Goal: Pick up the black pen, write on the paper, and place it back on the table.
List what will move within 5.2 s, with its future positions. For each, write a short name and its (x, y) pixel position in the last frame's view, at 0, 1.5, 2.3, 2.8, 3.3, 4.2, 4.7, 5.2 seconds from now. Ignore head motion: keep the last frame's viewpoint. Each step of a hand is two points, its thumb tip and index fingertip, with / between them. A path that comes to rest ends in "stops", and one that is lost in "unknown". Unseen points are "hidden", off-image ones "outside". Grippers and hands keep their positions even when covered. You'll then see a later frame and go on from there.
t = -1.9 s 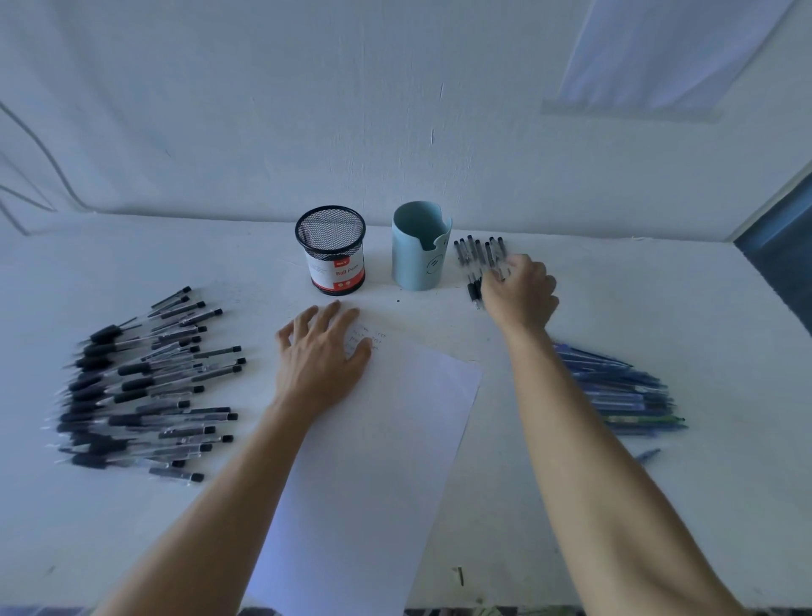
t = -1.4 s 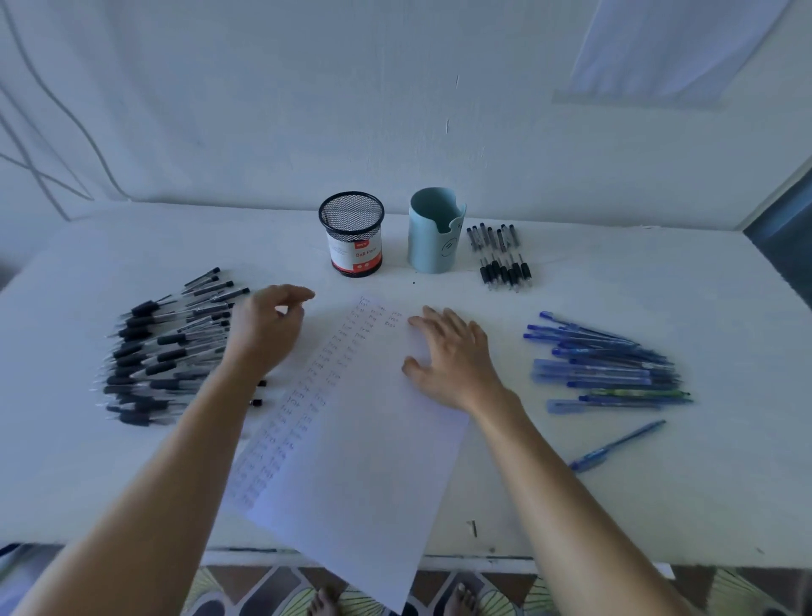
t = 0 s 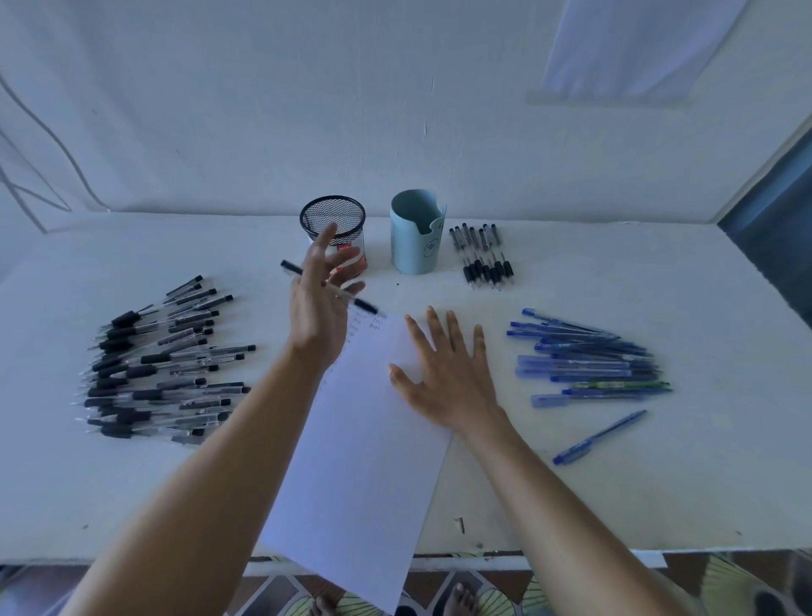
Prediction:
black pen with clear barrel: (332, 288) (343, 290) (349, 292) (312, 283) (364, 327) (410, 327) (469, 264) (519, 250)
left hand: (324, 250)/(344, 233) (356, 311)/(345, 308) (361, 312)/(352, 306) (327, 278)/(324, 273) (383, 298)/(380, 315) (376, 320)/(371, 291) stops
right hand: (394, 363)/(411, 312) (390, 363)/(412, 312) (390, 362)/(412, 312) (390, 363)/(412, 312) (408, 349)/(412, 313) (408, 328)/(421, 321) (482, 279)/(476, 273) (530, 263)/(517, 263)

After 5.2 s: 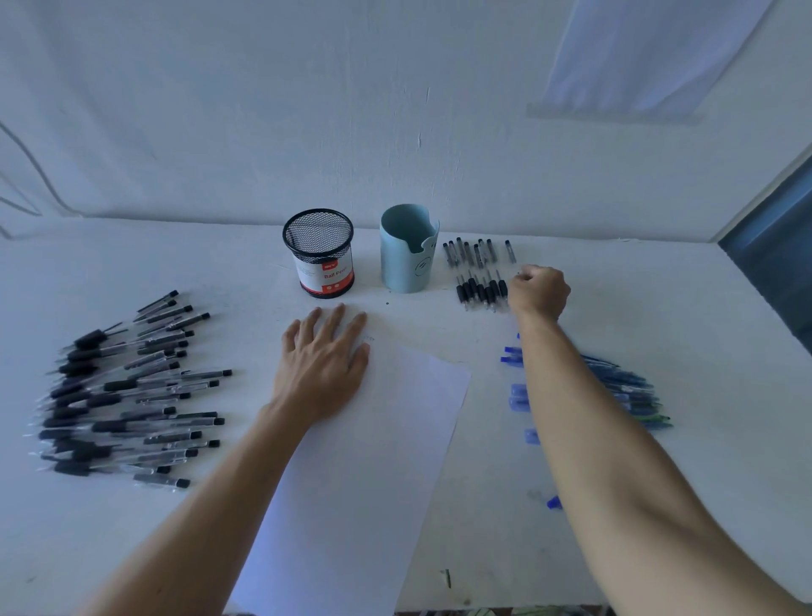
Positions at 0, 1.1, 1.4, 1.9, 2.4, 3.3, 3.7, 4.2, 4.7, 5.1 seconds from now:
black pen with clear barrel: hidden hidden (183, 377) (268, 346) (290, 336) (306, 312) (304, 311) (303, 306) (315, 298) (302, 315)
left hand: (363, 346)/(359, 311) (236, 367)/(234, 342) (231, 368)/(221, 356) (236, 282)/(287, 308) (305, 309)/(310, 285) (288, 263)/(323, 279) (317, 275)/(350, 310) (254, 270)/(294, 318) (338, 280)/(357, 309) (334, 334)/(321, 339)
right hand: (526, 284)/(512, 283) (377, 383)/(391, 341) stops

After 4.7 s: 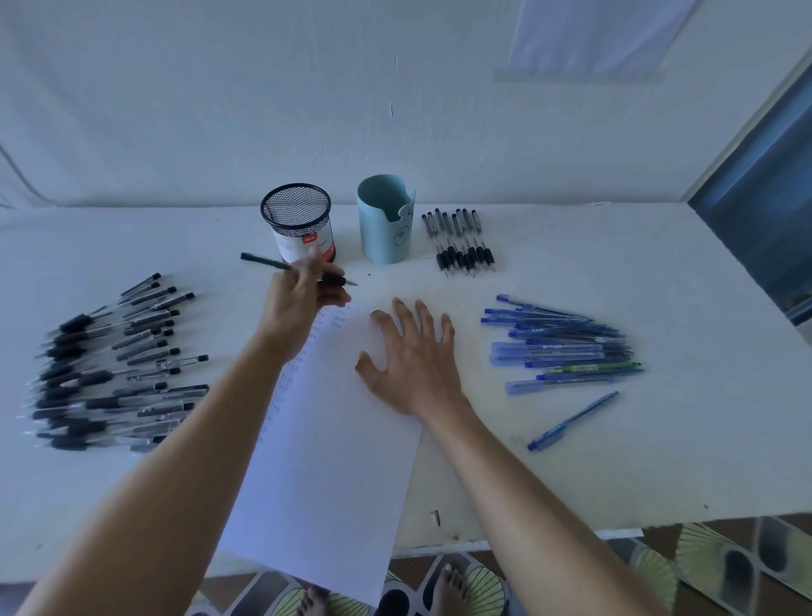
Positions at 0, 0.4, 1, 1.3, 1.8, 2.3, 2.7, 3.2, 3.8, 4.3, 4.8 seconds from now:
black pen with clear barrel: (297, 269) (286, 287) (302, 288) (305, 286) (310, 287) (300, 284) (308, 281) (350, 324) (381, 331) (489, 238) (485, 239)
left hand: (319, 251)/(339, 279) (319, 305)/(306, 310) (313, 312)/(306, 306) (314, 314)/(308, 307) (319, 315)/(310, 308) (317, 309)/(307, 306) (307, 251)/(315, 271) (365, 320)/(348, 310) (328, 319)/(315, 287) (331, 317)/(316, 291) (332, 319)/(320, 294)
right hand: (364, 351)/(379, 311) (364, 353)/(379, 312) (364, 354)/(378, 312) (364, 353)/(378, 313) (364, 353)/(379, 311) (363, 354)/(378, 312) (363, 352)/(378, 312) (387, 339)/(388, 307) (380, 318)/(391, 320) (492, 253)/(478, 255) (474, 243)/(486, 241)

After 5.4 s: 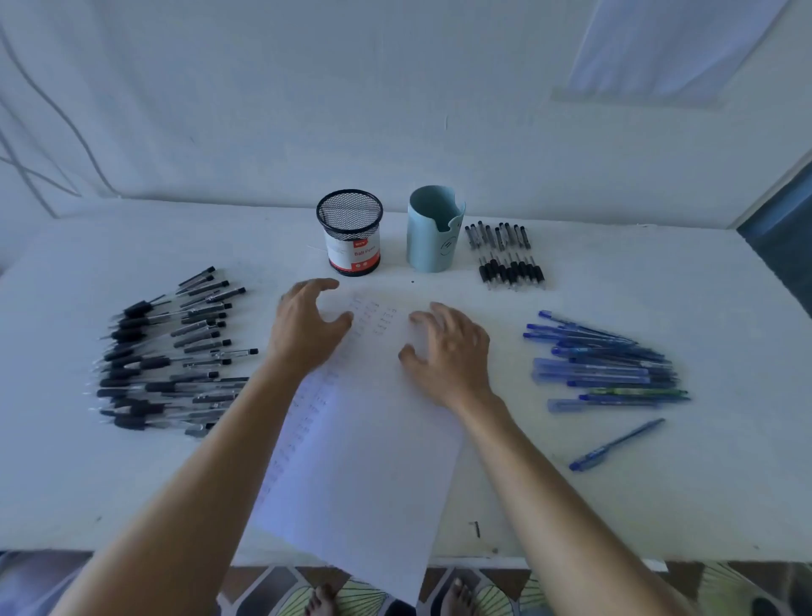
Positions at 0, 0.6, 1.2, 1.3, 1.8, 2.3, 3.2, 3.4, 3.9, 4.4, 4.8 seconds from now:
black pen with clear barrel: (209, 301) (215, 312) (323, 284) (331, 303) (339, 299) (333, 287) (340, 295) (341, 296) (348, 298) (351, 298) (317, 289)
left hand: (346, 312)/(333, 283) (230, 315)/(240, 293) (315, 250)/(333, 244) (315, 242)/(355, 264) (353, 267)/(363, 245) (378, 289)/(359, 289) (354, 315)/(345, 307) (357, 314)/(345, 309) (361, 316)/(348, 313) (365, 317)/(353, 311) (346, 299)/(344, 293)
right hand: (408, 346)/(414, 316) (401, 357)/(413, 311) (398, 374)/(417, 314) (397, 373)/(416, 314) (396, 369)/(420, 311) (399, 367)/(419, 312) stops

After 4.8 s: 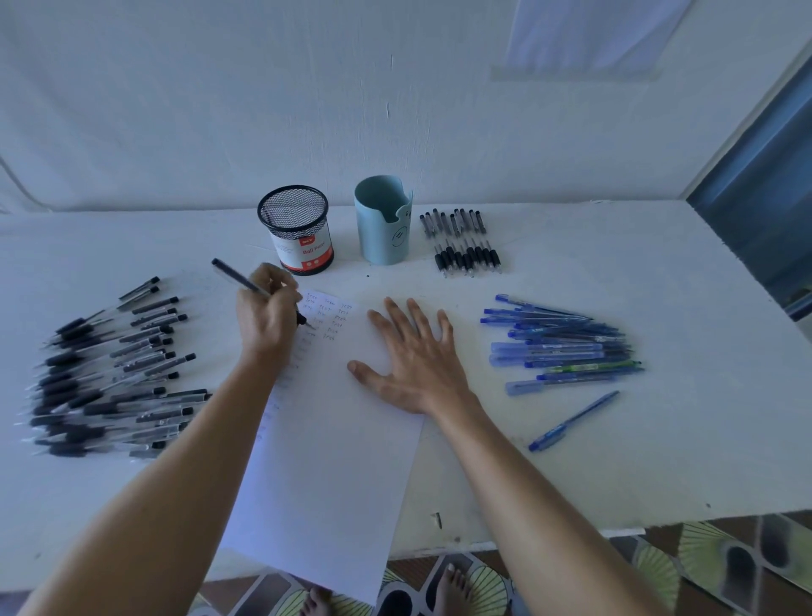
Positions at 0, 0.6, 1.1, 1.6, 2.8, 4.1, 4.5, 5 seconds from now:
black pen with clear barrel: (260, 292) (334, 323) (365, 334) (364, 334) (484, 237) (492, 241) stops
black pen with clear barrel: hidden (141, 376) (141, 376) (141, 376) (141, 376) (142, 379) (195, 325) (254, 325)
left hand: (295, 299)/(291, 293) (341, 291)/(344, 323) (335, 294)/(332, 301) (324, 313)/(317, 284) (325, 317)/(317, 287) (184, 365)/(182, 361) (199, 279)/(230, 271) (235, 258)/(254, 255)
right hand: (355, 359)/(375, 305) (388, 342)/(384, 299) (393, 329)/(386, 308) (357, 337)/(376, 332) (452, 232)/(464, 232) (358, 358)/(373, 307) stops

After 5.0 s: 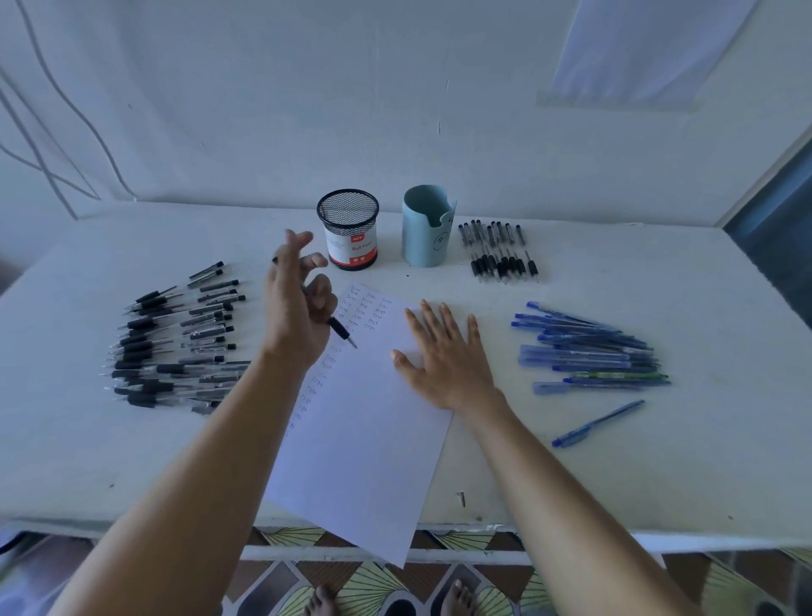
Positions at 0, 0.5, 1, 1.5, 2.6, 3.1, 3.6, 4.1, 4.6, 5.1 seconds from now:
black pen with clear barrel: (313, 302) (344, 284) (332, 289) (336, 289) (339, 292) (330, 288) (350, 289) (396, 323) (404, 327) (424, 311)
left hand: (302, 243)/(317, 243) (362, 262)/(369, 278) (355, 307)/(340, 308) (352, 309)/(336, 305) (352, 312)/(340, 306) (350, 307)/(339, 306) (351, 258)/(351, 279) (406, 310)/(388, 310) (357, 307)/(341, 280) (359, 308)/(342, 280)
right hand: (397, 349)/(411, 304) (396, 348)/(412, 304) (396, 348)/(413, 303) (395, 348)/(412, 303) (394, 349)/(412, 304) (395, 348)/(412, 304) (395, 347)/(412, 304) (428, 333)/(428, 308) (410, 312)/(428, 313) (425, 309)/(431, 311)

